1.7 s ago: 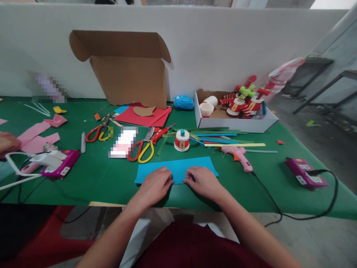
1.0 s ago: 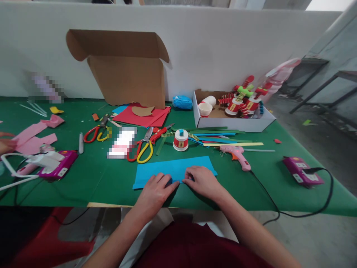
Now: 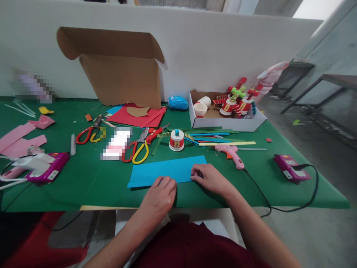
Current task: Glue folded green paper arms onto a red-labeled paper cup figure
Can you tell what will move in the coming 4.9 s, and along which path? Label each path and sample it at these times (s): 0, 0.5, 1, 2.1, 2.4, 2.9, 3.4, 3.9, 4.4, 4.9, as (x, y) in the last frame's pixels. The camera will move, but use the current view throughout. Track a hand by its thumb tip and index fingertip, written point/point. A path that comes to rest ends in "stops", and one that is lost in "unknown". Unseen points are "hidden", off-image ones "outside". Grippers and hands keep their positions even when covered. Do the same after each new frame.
left hand: (172, 189)/(175, 187) (174, 192)/(182, 182) (175, 191)/(182, 181) (177, 193)/(187, 182) (180, 194)/(188, 183) (183, 191)/(192, 179) (185, 190)/(191, 181) (184, 191)/(192, 180) (182, 191)/(192, 180) (186, 192)/(189, 187)
right hand: (192, 177)/(193, 178) (194, 177)/(194, 177) (199, 174)/(200, 177) (205, 174)/(206, 175) (205, 174)/(207, 174) (205, 173)/(207, 175) (202, 197)/(192, 182) (196, 200)/(190, 182) (213, 190)/(205, 179) (187, 146)/(165, 152)

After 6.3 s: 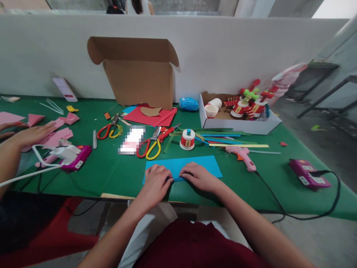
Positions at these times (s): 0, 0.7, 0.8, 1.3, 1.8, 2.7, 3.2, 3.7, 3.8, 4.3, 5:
left hand: (171, 177)/(171, 180) (175, 177)/(172, 180) (175, 177)/(172, 180) (175, 177)/(172, 180) (175, 177)/(172, 180) (172, 179)/(178, 177) (174, 189)/(182, 179) (172, 191)/(178, 181) (171, 192)/(178, 181) (172, 190)/(178, 181) (165, 190)/(176, 180)
right hand: (181, 174)/(180, 179) (182, 176)/(184, 178) (182, 176)/(184, 178) (182, 178)/(184, 179) (182, 178)/(185, 179) (182, 179)/(183, 177) (182, 178)/(183, 176) (182, 179)/(183, 176) (182, 178)/(183, 176) (181, 195)/(177, 182) (210, 181)/(205, 175)

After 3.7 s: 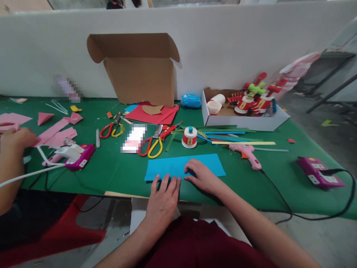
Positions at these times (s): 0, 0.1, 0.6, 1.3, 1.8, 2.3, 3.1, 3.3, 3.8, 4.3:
blue folded paper sheet: (185, 167) (185, 167) (184, 167) (183, 168) (186, 168) (199, 168) stops
left hand: (174, 190)/(181, 179) (173, 190)/(181, 179) (174, 189)/(180, 179) (167, 188)/(178, 178) (153, 179)/(154, 180) (165, 177)/(164, 180) (165, 175)/(161, 180) stops
right hand: (184, 178)/(185, 175) (185, 177)/(186, 175) (183, 194)/(179, 181) (213, 180)/(208, 174) (168, 178)/(168, 178) (181, 180)/(183, 181) (181, 178)/(183, 180) (181, 179)/(184, 180) (181, 178)/(183, 179) (186, 178)/(173, 181)

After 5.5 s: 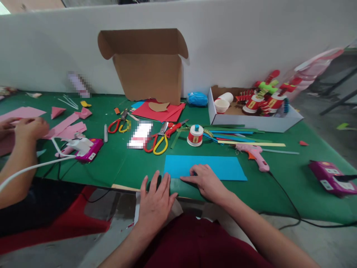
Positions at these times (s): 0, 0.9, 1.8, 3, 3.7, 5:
blue folded paper sheet: (204, 167) (204, 167) (202, 168) (202, 167) (218, 164) (211, 142)
red-labeled paper cup figure with blue top: (195, 136) (195, 136) (195, 136) (195, 136) (195, 136) (204, 128)
left hand: (175, 190)/(173, 177) (178, 191)/(178, 179) (173, 190)/(179, 179) (171, 185)/(177, 178) (183, 181)/(183, 187) (207, 136)/(211, 126)
right hand: (192, 178)/(179, 178) (201, 180)/(187, 179) (200, 208)/(196, 180) (203, 200)/(199, 178) (213, 192)/(202, 176) (215, 146)/(207, 138)

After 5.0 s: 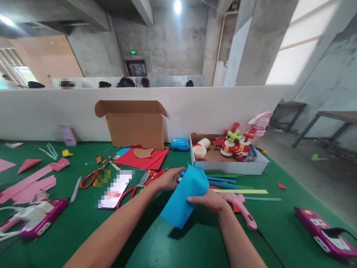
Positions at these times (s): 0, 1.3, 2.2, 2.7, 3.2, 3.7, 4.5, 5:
blue folded paper sheet: (186, 196) (172, 187) (193, 159) (171, 177) (166, 176) (161, 172) (203, 162) (188, 193)
red-labeled paper cup figure with blue top: (181, 177) hidden hidden (175, 157) stops
left hand: (184, 186)/(188, 174) (170, 177)/(172, 172) (173, 183)/(176, 182) (177, 180)/(176, 191) (175, 179)/(174, 189) (170, 174)/(171, 183) (170, 174)/(173, 183) (161, 166)/(169, 179)
right hand: (189, 203)/(183, 189) (174, 188)/(173, 179) (200, 169)/(203, 175) (188, 174)/(188, 184) (203, 168)/(202, 179) (195, 172)/(186, 173) (209, 166)/(207, 173) (196, 175)/(196, 178)

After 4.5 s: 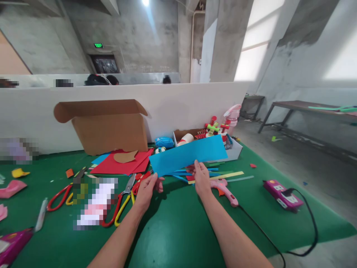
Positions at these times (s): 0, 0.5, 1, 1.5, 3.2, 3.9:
blue folded paper sheet: (189, 156) (178, 187) (171, 186) (205, 144) (209, 142) (209, 142)
left hand: (158, 173)/(163, 181) (148, 166)/(158, 177) (166, 179)/(164, 183) (170, 183)/(169, 186) (173, 186)/(171, 190) (173, 187)/(171, 190)
right hand: (195, 158)/(193, 165) (183, 168)/(184, 172) (179, 168)/(179, 175) (208, 143)/(208, 141) (213, 139)/(213, 138) (212, 138)/(212, 138)

